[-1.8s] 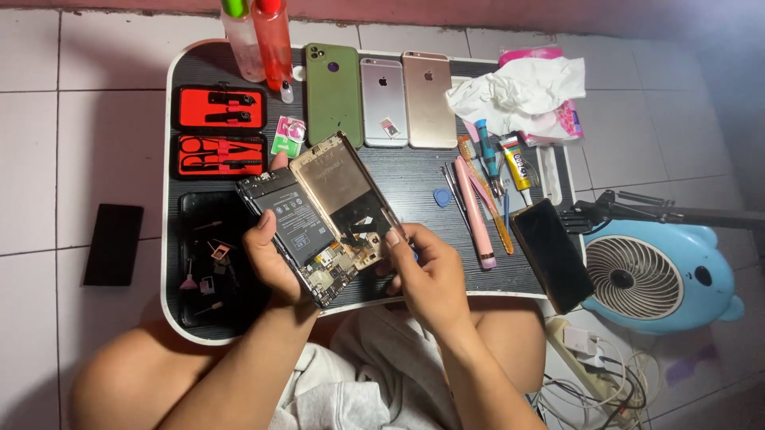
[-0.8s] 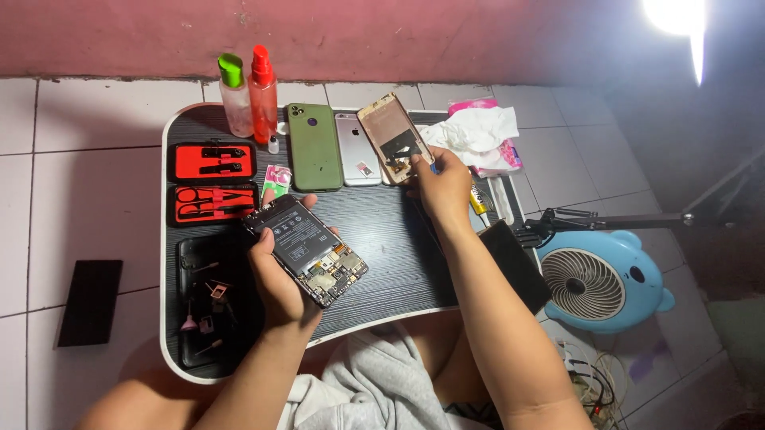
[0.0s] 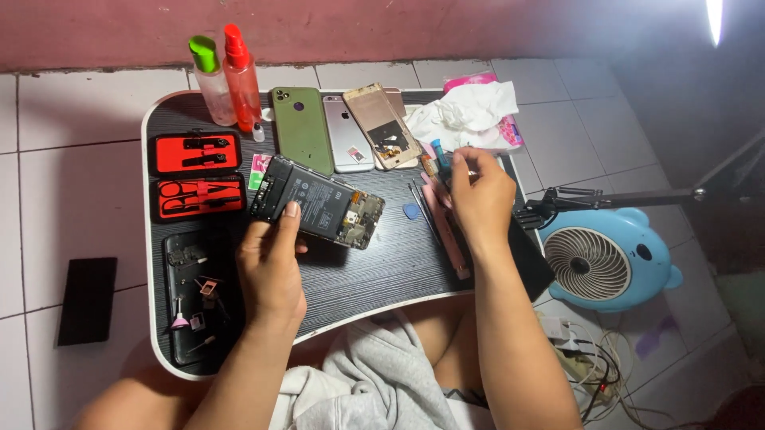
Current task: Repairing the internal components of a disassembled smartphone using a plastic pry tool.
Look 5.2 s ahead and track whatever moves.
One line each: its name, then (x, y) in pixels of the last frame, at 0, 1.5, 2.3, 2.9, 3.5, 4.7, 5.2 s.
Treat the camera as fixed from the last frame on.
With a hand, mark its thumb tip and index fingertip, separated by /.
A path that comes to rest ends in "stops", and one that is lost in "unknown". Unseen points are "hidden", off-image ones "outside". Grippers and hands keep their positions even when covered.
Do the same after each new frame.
opened smartphone with exposed battery: (317, 203) (376, 234) (374, 242) (370, 242) (375, 239) (346, 228) (353, 227)
blue plastic pry tool: hidden (412, 192) (412, 192) (412, 192) (412, 192) (401, 203) (409, 204)
left hand: (293, 213)/(291, 216) (348, 232)/(364, 239) (349, 243)/(359, 250) (347, 241)/(353, 257) (351, 239)/(360, 256) (289, 218)/(336, 194) (315, 220)/(342, 194)
right hand: (459, 159)/(458, 157) (391, 218)/(376, 204) (391, 226)/(373, 216) (390, 226)/(375, 213) (396, 227)/(382, 215) (402, 205)/(386, 193) (403, 203)/(400, 198)

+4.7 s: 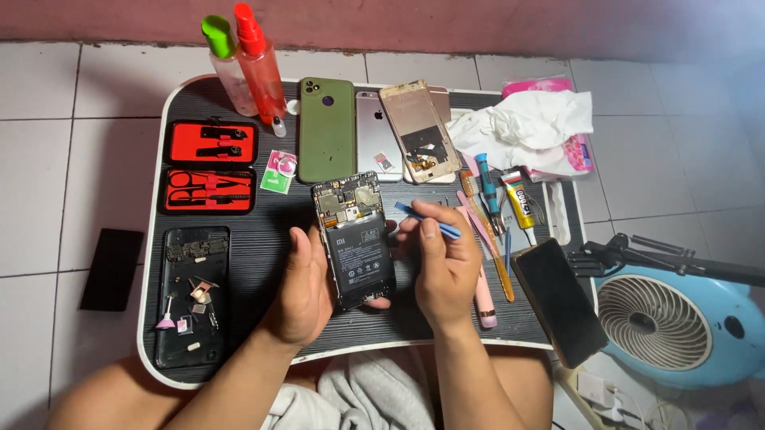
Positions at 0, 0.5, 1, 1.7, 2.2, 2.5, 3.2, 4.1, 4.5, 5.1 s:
opened smartphone with exposed battery: (355, 242) (365, 242) (343, 227) (320, 222) (333, 226) (328, 226) (331, 227) (328, 234) (338, 236) (338, 235)
blue plastic pry tool: (428, 220) (438, 223) (430, 229) (430, 229) (430, 229) (430, 229) (430, 229) (397, 213) (399, 216) (395, 220)
left hand: (289, 225)/(353, 200) (319, 230)/(360, 199) (302, 226)/(352, 192) (281, 228)/(311, 183) (290, 237)/(317, 185) (284, 232)/(324, 182) (286, 234)/(326, 183) (301, 227)/(313, 198) (338, 227)/(344, 228) (330, 217)/(339, 232)
right hand: (427, 224)/(412, 206) (429, 222)/(427, 215) (468, 211)/(478, 198) (552, 234)/(560, 217) (524, 245)/(529, 231) (491, 252)/(501, 237) (522, 240)/(526, 234) (396, 217)/(393, 211) (396, 216)/(397, 215) (389, 217)/(387, 214)

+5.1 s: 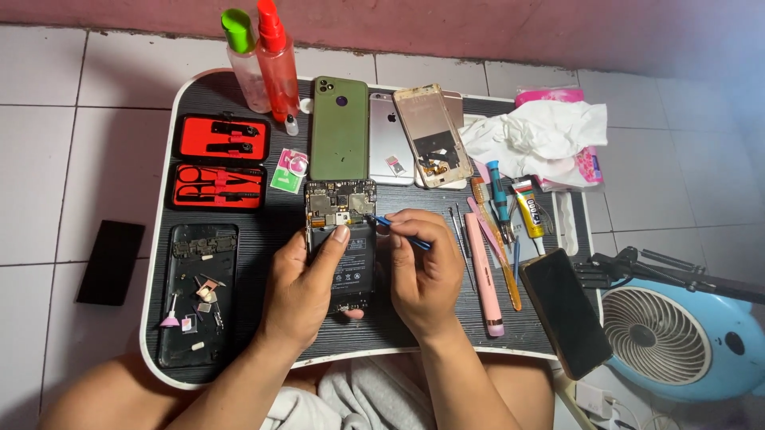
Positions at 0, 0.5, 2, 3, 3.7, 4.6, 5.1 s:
opened smartphone with exposed battery: (342, 245) (342, 245) (344, 240) (348, 238) (323, 221) (398, 288) (381, 202)
blue plastic pry tool: (403, 233) (395, 230) (382, 221) (371, 225) (428, 240) (490, 212) (428, 251)
left hand: (334, 227)/(343, 241) (337, 229)/(347, 248) (343, 235)/(349, 251) (344, 235)/(351, 247) (293, 239)/(340, 197) (368, 262)/(418, 247) (335, 180)/(388, 158)
right hand: (397, 230)/(395, 227) (391, 227)/(388, 226) (391, 233)/(380, 229) (377, 236)/(370, 236) (418, 245)/(408, 234) (464, 234)/(478, 197) (438, 258)/(433, 242)

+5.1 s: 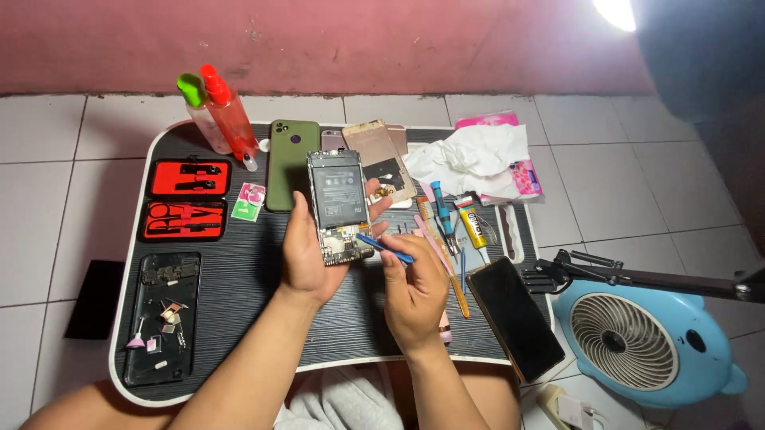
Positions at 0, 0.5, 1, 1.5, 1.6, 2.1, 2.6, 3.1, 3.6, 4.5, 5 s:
opened smartphone with exposed battery: (339, 207) (336, 198) (340, 196) (345, 196) (347, 195) (346, 197) (347, 200) (353, 201) (357, 206) (347, 199) (351, 201)
blue plastic pry tool: (385, 248) (368, 242) (360, 243) (364, 249) (365, 249) (364, 245) (367, 247) (368, 248) (375, 249) (362, 259) (371, 257)
left hand: (293, 190)/(344, 167) (303, 190)/(337, 161) (310, 196)/(344, 163) (312, 191)/(349, 163) (316, 192)/(353, 164) (313, 190)/(354, 166) (314, 195)/(356, 169) (320, 199)/(363, 170) (327, 202)/(367, 178) (312, 195)/(355, 173) (316, 196)/(358, 176)
right hand: (385, 251)/(382, 238) (366, 243)/(366, 241) (355, 243)/(357, 240) (353, 245)/(357, 247) (356, 243)/(360, 245) (354, 245)/(361, 244) (363, 243)/(364, 244) (359, 246)/(365, 244) (359, 244)/(364, 245) (346, 251)/(356, 253) (349, 249)/(367, 250)

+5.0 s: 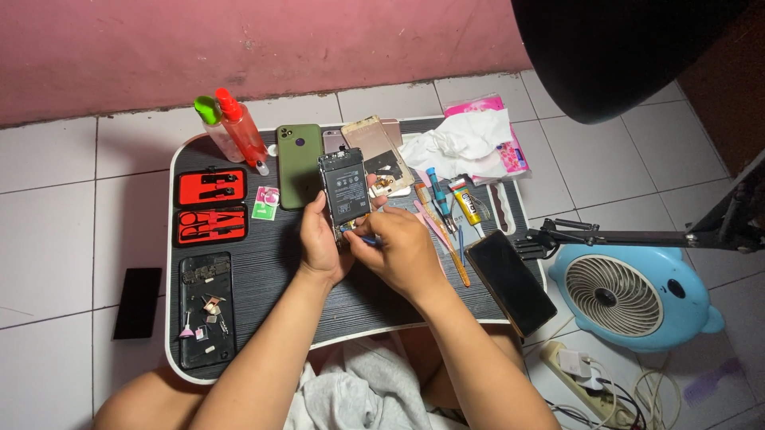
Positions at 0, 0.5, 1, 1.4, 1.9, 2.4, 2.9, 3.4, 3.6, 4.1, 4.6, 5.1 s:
opened smartphone with exposed battery: (345, 195) (350, 197) (352, 200) (346, 197) (348, 194) (351, 196) (361, 198) (360, 197) (362, 199) (361, 197) (327, 195) (325, 198)
left hand: (316, 194)/(349, 172) (324, 194)/(356, 172) (326, 198)/(358, 176) (316, 192)/(350, 170) (317, 190)/(352, 168) (320, 192)/(355, 171) (335, 199)/(365, 174) (336, 197)/(360, 172) (338, 195)/(362, 174) (335, 194)/(366, 174) (284, 210)/(324, 169) (310, 206)/(321, 173)
right hand: (348, 234)/(363, 234) (350, 234)/(361, 231) (348, 235)/(357, 230) (362, 239)/(360, 236) (367, 232)/(365, 230) (365, 234)/(364, 231) (362, 230)/(361, 230) (360, 232)/(358, 232) (357, 226)/(358, 224) (359, 232)/(356, 232) (363, 238)/(358, 234) (352, 240)/(349, 230)

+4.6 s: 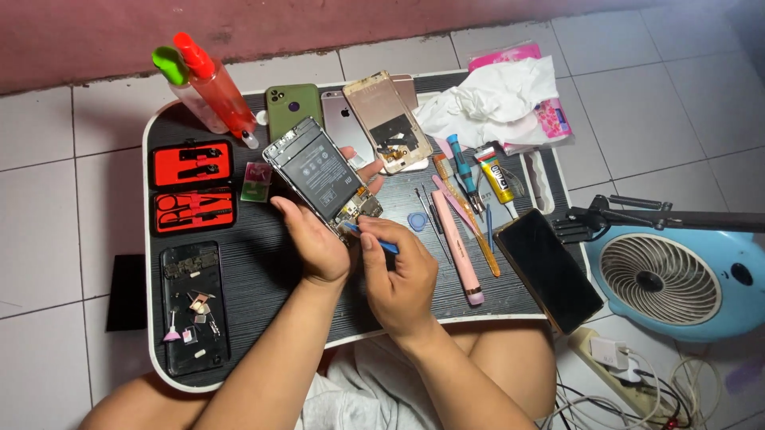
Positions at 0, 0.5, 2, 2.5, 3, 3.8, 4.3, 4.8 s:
opened smartphone with exposed battery: (323, 179) (322, 182) (329, 187) (332, 188) (334, 186) stops
blue plastic pry tool: (372, 238) (361, 238) (384, 230) (378, 226) (383, 226) (374, 230) (373, 227) (360, 214)
left hand: (270, 200)/(319, 147) (304, 193)/(316, 152) (331, 211)/(311, 153) (336, 211)/(309, 154) (337, 211)/(310, 153) (343, 207)/(316, 151) (342, 207)/(314, 153) (336, 203)/(320, 152)
right hand: (367, 234)/(360, 229) (353, 236)/(349, 223) (381, 228)/(371, 219) (373, 227)/(363, 216) (377, 225)/(368, 217) (370, 228)/(360, 218) (367, 227)/(360, 213) (362, 225)/(357, 212)

